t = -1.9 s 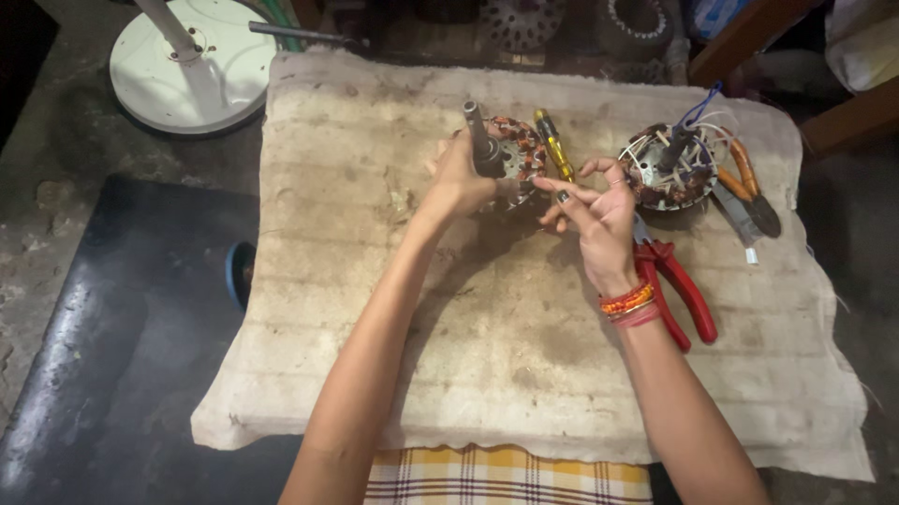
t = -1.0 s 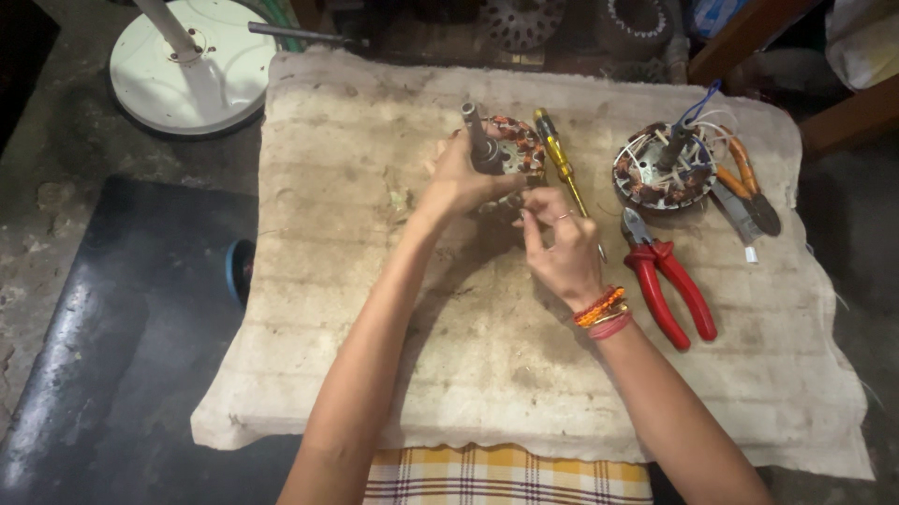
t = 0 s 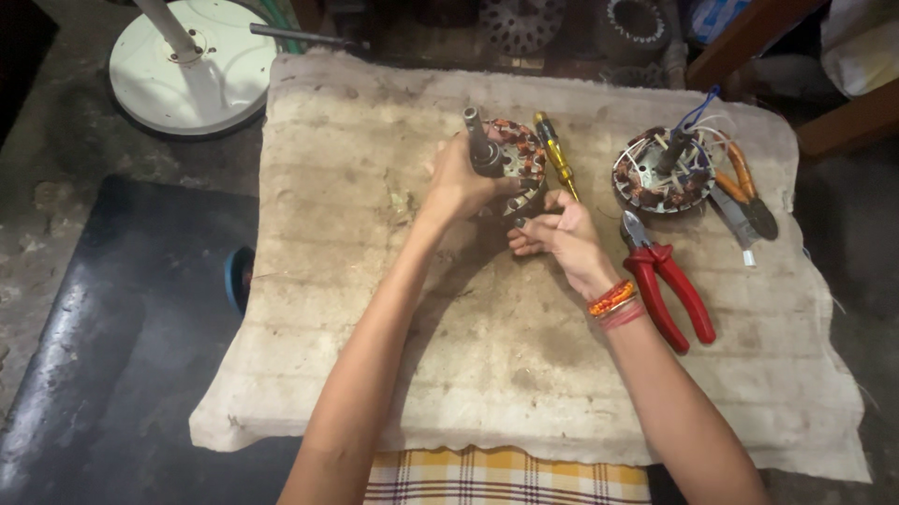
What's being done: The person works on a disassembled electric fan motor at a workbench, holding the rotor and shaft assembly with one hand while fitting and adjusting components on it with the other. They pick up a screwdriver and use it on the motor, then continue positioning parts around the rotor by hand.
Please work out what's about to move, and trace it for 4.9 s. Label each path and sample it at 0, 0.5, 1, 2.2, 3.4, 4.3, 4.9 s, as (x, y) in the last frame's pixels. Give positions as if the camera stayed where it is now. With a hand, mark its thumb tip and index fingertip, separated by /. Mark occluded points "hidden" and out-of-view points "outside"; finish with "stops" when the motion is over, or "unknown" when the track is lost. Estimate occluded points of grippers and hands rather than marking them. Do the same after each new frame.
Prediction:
left hand: (518, 184)/(496, 141) (517, 186)/(492, 139) (517, 186)/(495, 143) (526, 187)/(495, 143) (516, 195)/(499, 149) (512, 200)/(499, 148) (509, 201)/(495, 145)
right hand: (526, 222)/(540, 206) (533, 212)/(548, 191) (555, 201)/(558, 181) (573, 207)/(565, 154) (527, 226)/(540, 206) (541, 217)/(546, 183) (545, 215)/(549, 171)

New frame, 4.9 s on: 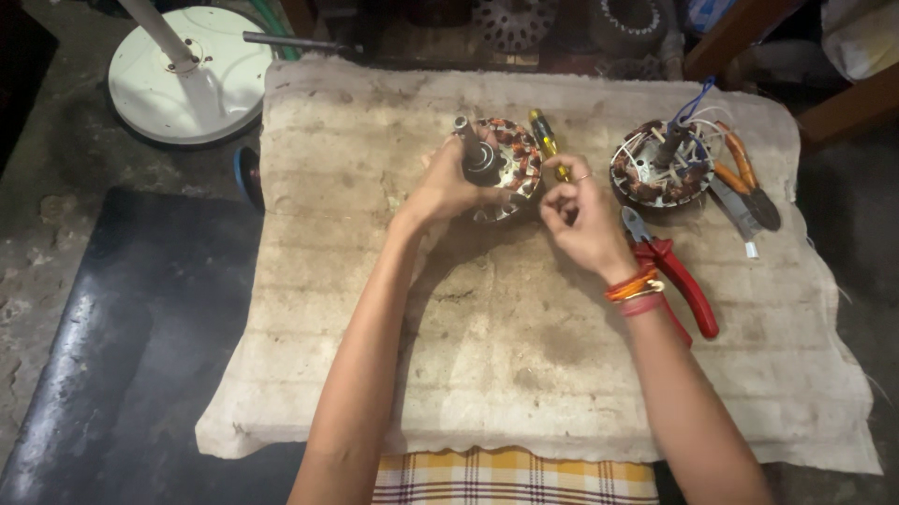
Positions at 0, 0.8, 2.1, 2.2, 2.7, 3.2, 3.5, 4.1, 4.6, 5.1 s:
left hand: (509, 199)/(493, 144) (511, 199)/(494, 141) (516, 187)/(489, 143) (516, 190)/(490, 144) (529, 189)/(488, 130) (536, 162)/(455, 90) (533, 160)/(453, 96) (525, 164)/(448, 114) (523, 165)/(446, 110) (516, 168)/(453, 114)
right hand: (546, 212)/(548, 167) (577, 184)/(588, 158) (579, 180)/(601, 129) (569, 184)/(591, 134) (568, 174)/(607, 116) (564, 195)/(587, 129) (572, 183)/(602, 137) (542, 198)/(573, 156) (544, 193)/(565, 161) (539, 194)/(565, 160)

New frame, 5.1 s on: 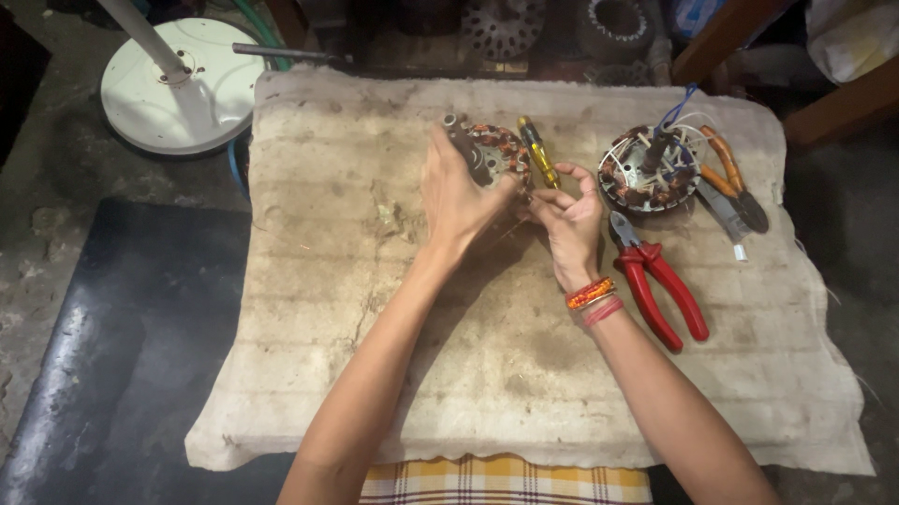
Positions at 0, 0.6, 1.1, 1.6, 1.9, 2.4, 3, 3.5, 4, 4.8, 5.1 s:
left hand: (507, 174)/(443, 121) (449, 166)/(448, 110) (479, 206)/(456, 119) (469, 222)/(453, 104) (488, 164)/(466, 115) (504, 199)/(472, 110) (503, 200)/(473, 112) (504, 199)/(474, 117) (504, 196)/(475, 116) (506, 202)/(473, 116) (506, 205)/(476, 116)
right hand: (531, 199)/(556, 166) (535, 196)/(554, 165) (492, 208)/(506, 167) (482, 213)/(486, 175) (489, 212)/(495, 177) (497, 222)/(507, 195) (500, 222)/(509, 195) (500, 226)/(506, 196) (497, 229)/(504, 197) (523, 229)/(533, 206) (533, 212)/(543, 192)

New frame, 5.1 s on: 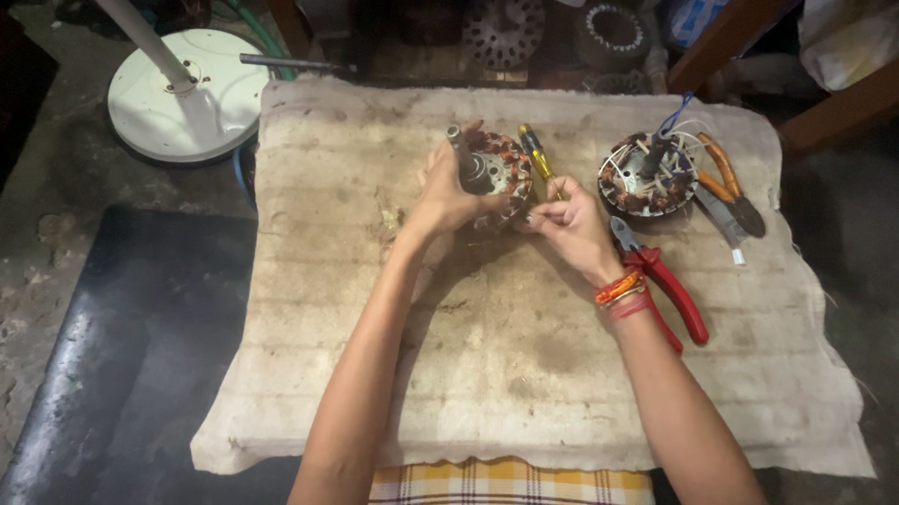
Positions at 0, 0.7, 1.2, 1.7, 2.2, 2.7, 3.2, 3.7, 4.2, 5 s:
yellow-handled screwdriver: (548, 178) (548, 178) (548, 178) (548, 178) (548, 178) (548, 178) (548, 178) (548, 178) (548, 178) (567, 160)
left hand: (507, 211)/(477, 124) (509, 211)/(473, 123) (515, 208)/(465, 112) (526, 180)/(446, 97) (514, 173)/(449, 99) (515, 174)/(448, 98) (499, 180)/(452, 101) (501, 181)/(452, 102) (483, 172)/(451, 104) (477, 165)/(485, 125)
right hand: (533, 218)/(544, 199) (554, 189)/(568, 179) (552, 190)/(564, 175) (543, 202)/(563, 159) (533, 200)/(564, 147) (536, 195)/(555, 162) (540, 193)/(554, 168) (540, 192)/(546, 180) (537, 195)/(545, 181) (577, 203)/(587, 161)

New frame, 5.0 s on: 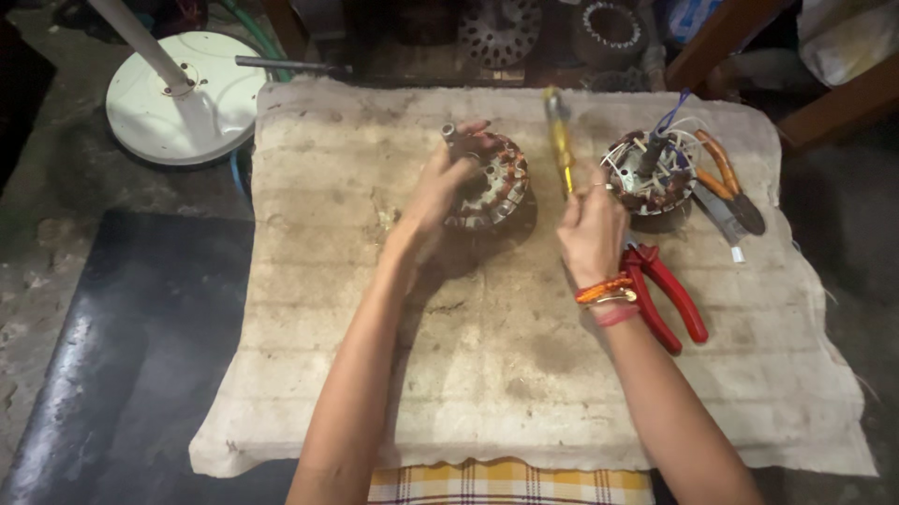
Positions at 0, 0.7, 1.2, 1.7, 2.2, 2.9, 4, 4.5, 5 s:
yellow-handled screwdriver: (565, 159) (635, 168) (677, 163) (541, 176) stops
left hand: (474, 165)/(483, 125) (499, 191)/(491, 165) (491, 198)/(493, 156) (489, 201)/(490, 154) (482, 200)/(490, 152) (509, 205)/(491, 148) (437, 232)/(432, 124) (370, 215)/(374, 214) (564, 209)/(573, 205)
right hand: (576, 201)/(585, 159) (586, 182)/(635, 154) (620, 177)/(683, 152) (544, 191)/(577, 132) (494, 240)/(488, 222) (522, 231)/(548, 152) (529, 216)/(553, 167) (528, 215)/(555, 165) (544, 195)/(560, 163)

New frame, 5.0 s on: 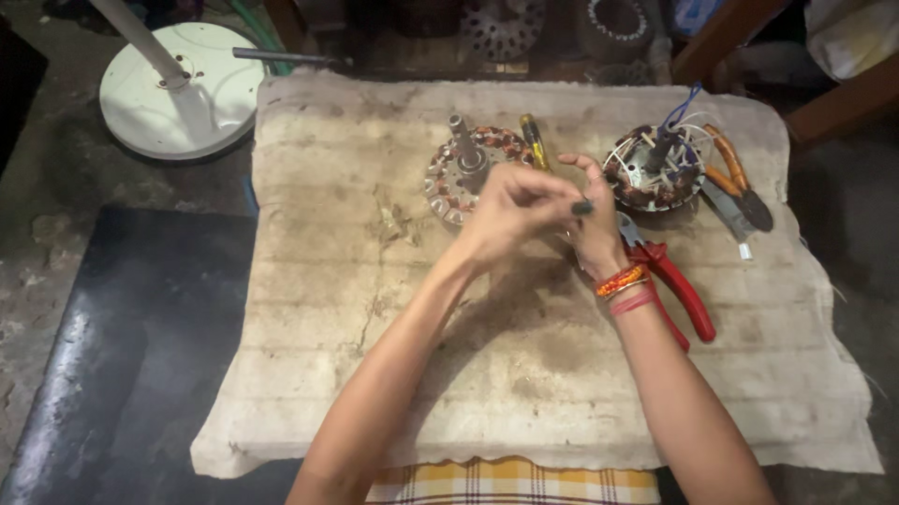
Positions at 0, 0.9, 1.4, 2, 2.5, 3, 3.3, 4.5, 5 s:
left hand: (568, 205)/(577, 201) (539, 196)/(541, 179) (506, 177)/(508, 171) (508, 173)/(499, 171) (498, 154)/(488, 157) (499, 163)/(489, 168) (495, 172)/(501, 168) (473, 208)/(473, 192) (490, 180)/(487, 182)
right hand: (547, 191)/(563, 158) (542, 203)/(565, 156) (533, 197)/(569, 147) (534, 199)/(566, 142) (538, 193)/(569, 146) (502, 223)/(549, 147) (506, 225)/(536, 147) (518, 210)/(549, 155) (501, 226)/(525, 195)

